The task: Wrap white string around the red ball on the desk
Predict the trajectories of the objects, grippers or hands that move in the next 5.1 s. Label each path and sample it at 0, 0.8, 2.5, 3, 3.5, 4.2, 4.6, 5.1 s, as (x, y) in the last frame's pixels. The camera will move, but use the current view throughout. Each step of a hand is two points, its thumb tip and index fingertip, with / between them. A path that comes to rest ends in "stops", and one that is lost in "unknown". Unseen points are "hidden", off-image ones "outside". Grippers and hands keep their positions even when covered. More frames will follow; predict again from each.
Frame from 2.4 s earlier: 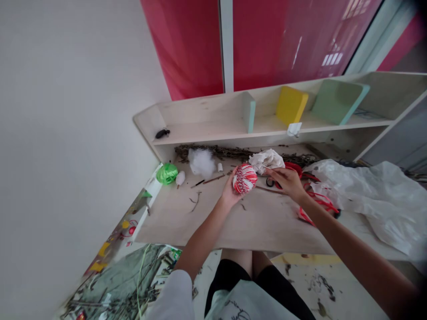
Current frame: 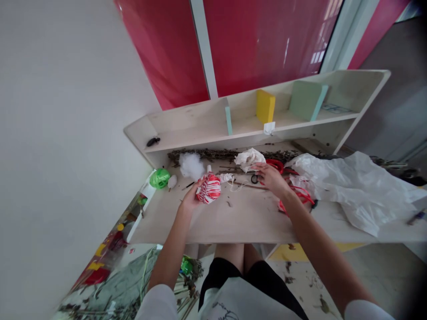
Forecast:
red ball wrapped in white string: (209, 188) (206, 189) (191, 198) (183, 201) (182, 200) (193, 204) (200, 207) (185, 196)
small bundle of white string: (227, 178) (219, 177) (206, 187) (198, 190) (200, 185) (220, 192) (223, 199) (247, 189)
left hand: (204, 181)/(205, 178) (200, 181)/(200, 177) (188, 191)/(189, 190) (182, 195)/(182, 193) (177, 189)/(179, 190) unknown
right hand: (260, 168)/(256, 164) (258, 171)/(257, 176) (305, 150)/(299, 154) (302, 144)/(313, 127) (288, 154)/(290, 144) (222, 186)/(223, 189) (226, 180)/(227, 182) (244, 183)/(246, 184)

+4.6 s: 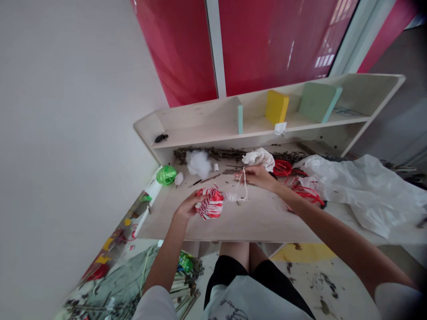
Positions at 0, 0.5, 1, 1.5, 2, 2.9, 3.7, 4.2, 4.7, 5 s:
red ball wrapped in white string: (210, 204) (194, 192) (200, 186) (207, 186) (217, 188) (236, 198) (232, 212) (228, 213) (217, 216) (215, 213)
small bundle of white string: (232, 196) (256, 187) (247, 162) (263, 166) (260, 160) (251, 176) (239, 183) (234, 186) (228, 192) (222, 188)
left hand: (209, 197)/(210, 194) (190, 183)/(191, 181) (195, 177)/(196, 174) (201, 179)/(204, 174) (212, 182)/(215, 179) (231, 183)/(241, 188) (232, 213)/(235, 205) (228, 216)/(233, 207) (217, 220)/(221, 208) (211, 208)/(215, 203)
right hand: (237, 177)/(238, 180) (255, 181)/(256, 182) (249, 130)/(250, 132) (257, 124)/(257, 125) (256, 125)/(253, 128) (239, 134)/(233, 157) unknown

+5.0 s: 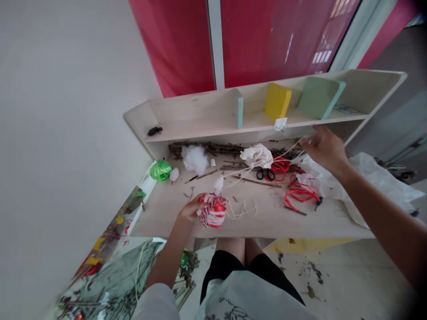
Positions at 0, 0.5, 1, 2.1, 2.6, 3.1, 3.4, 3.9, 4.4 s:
red ball wrapped in white string: (212, 211) (216, 205) (218, 210) (213, 212) (202, 216) (216, 205) (226, 193) (211, 187) (219, 198)
small bundle of white string: (219, 184) (221, 178) (224, 181) (240, 169) (250, 159) (244, 165) (240, 169) (252, 161) (246, 170)
left hand: (208, 206)/(212, 201) (210, 197)/(211, 197) (214, 204)/(218, 201) (213, 208)/(216, 204) (204, 212)/(206, 207) (217, 202)/(222, 192) (224, 184)/(227, 182) (200, 173)/(211, 174) (214, 185)/(220, 189)
right hand: (299, 143)/(309, 128) (235, 202)/(230, 198) (233, 204)/(233, 205) (239, 164)/(241, 168) (254, 152)/(256, 160) unknown

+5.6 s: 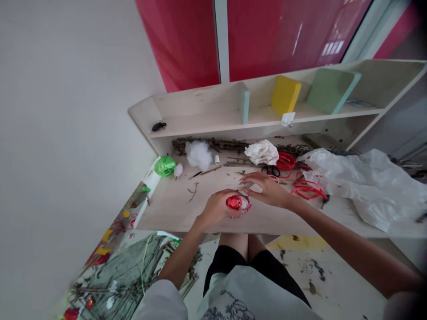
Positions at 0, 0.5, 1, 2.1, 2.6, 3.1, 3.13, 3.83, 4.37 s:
red ball wrapped in white string: (237, 204) (225, 201) (191, 194) (206, 204) (177, 205) (179, 182) (181, 181) (200, 167) (196, 167)
small bundle of white string: (254, 188) (234, 184) (200, 175) (234, 187) (246, 190) (257, 192) (249, 188) (232, 178) (248, 185)
left hand: (242, 212)/(244, 197) (230, 207)/(228, 193) (197, 196)/(194, 185) (206, 206)/(209, 196) (169, 203)/(179, 195) (168, 169)/(180, 169) (168, 169)/(180, 169) (188, 158)/(200, 156) (188, 159)/(201, 158)
right hand: (242, 191)/(239, 187) (256, 177)/(254, 178) (314, 139)/(304, 141) (311, 109)/(365, 58) unknown

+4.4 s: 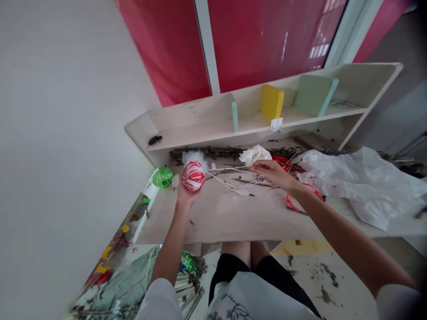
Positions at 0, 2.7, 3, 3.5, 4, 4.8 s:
red ball wrapped in white string: (193, 177) (231, 202) (237, 205) (236, 209) (235, 210) (237, 217)
small bundle of white string: (243, 192) (235, 184) (241, 187) (248, 185) (248, 189) (248, 196)
left hand: (184, 170)/(198, 168) (237, 210)/(237, 196) (242, 216)/(243, 199) (241, 218)/(243, 202) (239, 222)/(242, 205) (243, 230)/(245, 212)
right hand: (249, 168)/(251, 173) (276, 122)/(271, 129) (247, 184)/(244, 186) (257, 168)/(254, 168) unknown

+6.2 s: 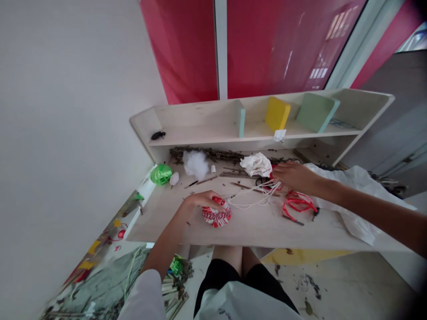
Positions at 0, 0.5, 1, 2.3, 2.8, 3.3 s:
red ball wrapped in white string: (217, 212) (203, 198) (211, 186) (243, 186) (246, 190) (247, 190)
small bundle of white string: (255, 195) (288, 165) (312, 159) (259, 178) (258, 178) (251, 180)
left hand: (224, 213)/(222, 209) (210, 201)/(203, 196) (219, 181)/(214, 181) (250, 189)/(246, 178) (252, 196)/(249, 181) (255, 197)/(245, 173)
right hand: (276, 178)/(276, 181) (342, 143)/(339, 142) (332, 123)/(328, 139) (261, 169)/(260, 175) (259, 170)/(262, 185) (252, 176)/(253, 182)

